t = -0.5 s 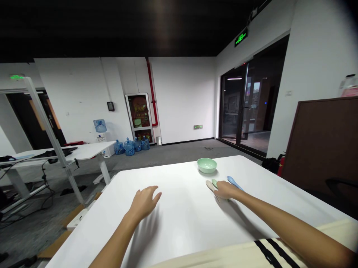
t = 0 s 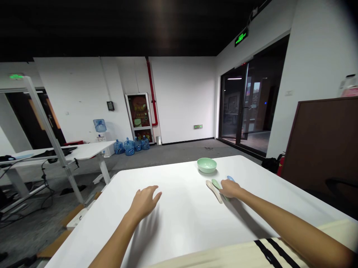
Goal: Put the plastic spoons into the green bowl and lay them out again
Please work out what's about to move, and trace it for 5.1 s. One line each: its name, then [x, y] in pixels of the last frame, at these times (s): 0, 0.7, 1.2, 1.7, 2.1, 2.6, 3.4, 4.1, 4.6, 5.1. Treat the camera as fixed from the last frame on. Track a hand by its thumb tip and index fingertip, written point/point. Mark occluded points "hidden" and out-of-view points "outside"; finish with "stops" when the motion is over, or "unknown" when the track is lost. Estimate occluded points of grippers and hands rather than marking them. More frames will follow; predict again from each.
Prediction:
green plastic spoon: [219, 187] [199, 182] [191, 191] [191, 192] stops
beige plastic spoon: [214, 191] [214, 191] [214, 191] [214, 191] [214, 191] [214, 191] [214, 191] [214, 191] [211, 190] [208, 163]
right hand: [222, 191]/[224, 189] [202, 185]/[207, 189] [195, 195]/[196, 197] [194, 198]/[196, 197] [191, 184]/[199, 187] [219, 182]/[220, 173] [221, 183]/[223, 174] [218, 180]/[221, 178] [216, 196]/[218, 196] [212, 166]/[215, 169]

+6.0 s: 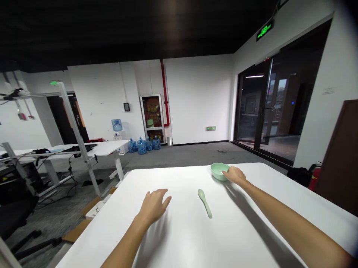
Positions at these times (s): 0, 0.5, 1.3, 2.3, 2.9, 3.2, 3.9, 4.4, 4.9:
beige plastic spoon: [222, 173] [227, 177] [227, 177] [225, 174] [222, 173] [230, 167] [256, 191] [255, 199] [257, 199]
right hand: [224, 172]/[228, 175] [234, 180]/[237, 173] [239, 195]/[241, 183] [226, 171]/[229, 173] [223, 172]/[227, 174] [234, 169]/[237, 173] [255, 197]/[260, 201] [256, 204]/[261, 208] [256, 203]/[263, 207]

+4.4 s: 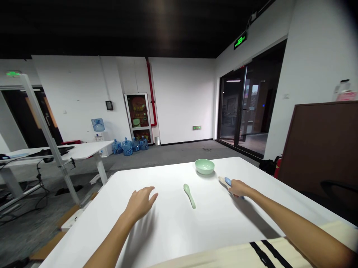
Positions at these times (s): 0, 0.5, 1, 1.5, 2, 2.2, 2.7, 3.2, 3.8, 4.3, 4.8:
blue plastic spoon: [230, 184] [230, 184] [230, 184] [230, 184] [230, 184] [230, 184] [230, 184] [234, 186] [215, 184] [210, 191] [211, 191]
right hand: [230, 191]/[234, 194] [231, 190]/[235, 193] [231, 190]/[235, 193] [232, 191]/[236, 194] [233, 194]/[235, 194] [233, 194]/[235, 194] [232, 187]/[235, 187] [238, 193]/[239, 190] [218, 189]/[222, 190] [213, 193]/[217, 196] [213, 194]/[217, 196]

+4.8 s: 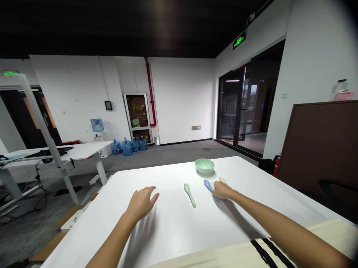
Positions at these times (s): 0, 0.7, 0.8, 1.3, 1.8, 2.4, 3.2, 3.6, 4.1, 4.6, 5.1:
beige plastic spoon: [223, 181] [223, 181] [223, 181] [223, 181] [223, 181] [223, 181] [223, 181] [223, 181] [223, 181] [227, 185] [216, 162]
right hand: [214, 193]/[218, 196] [212, 193]/[217, 195] [210, 190]/[217, 194] [222, 169]/[224, 163] [226, 179]/[229, 170] stops

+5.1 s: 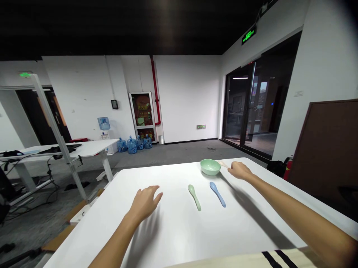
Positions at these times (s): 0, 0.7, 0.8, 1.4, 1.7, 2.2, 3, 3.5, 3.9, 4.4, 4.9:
beige plastic spoon: [225, 165] [212, 169] [212, 169] [215, 170] [215, 170] [215, 170] [215, 170] [215, 170] [213, 168] [211, 169] [224, 164]
right hand: [229, 170]/[232, 171] [215, 168]/[216, 168] [214, 169]/[216, 168] [222, 167]/[224, 165] [227, 176]/[230, 169] [229, 185]/[232, 176] [229, 185]/[231, 176] [220, 168]/[222, 167] [214, 168]/[218, 170] [213, 169]/[215, 169] [229, 168]/[232, 171]

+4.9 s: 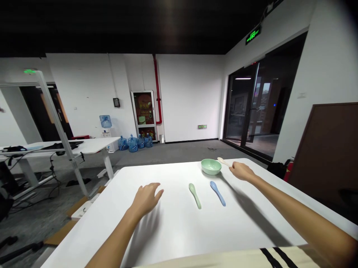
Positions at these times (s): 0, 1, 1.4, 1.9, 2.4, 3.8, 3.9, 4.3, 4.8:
beige plastic spoon: [225, 163] [240, 188] stops
right hand: [230, 168]/[233, 170] [248, 196]/[248, 196] [247, 197]/[247, 195] [245, 195]/[247, 196] [233, 177]/[239, 178] [221, 186]/[221, 176] [224, 182]/[224, 176] [238, 181]/[244, 185] [243, 194]/[246, 194]

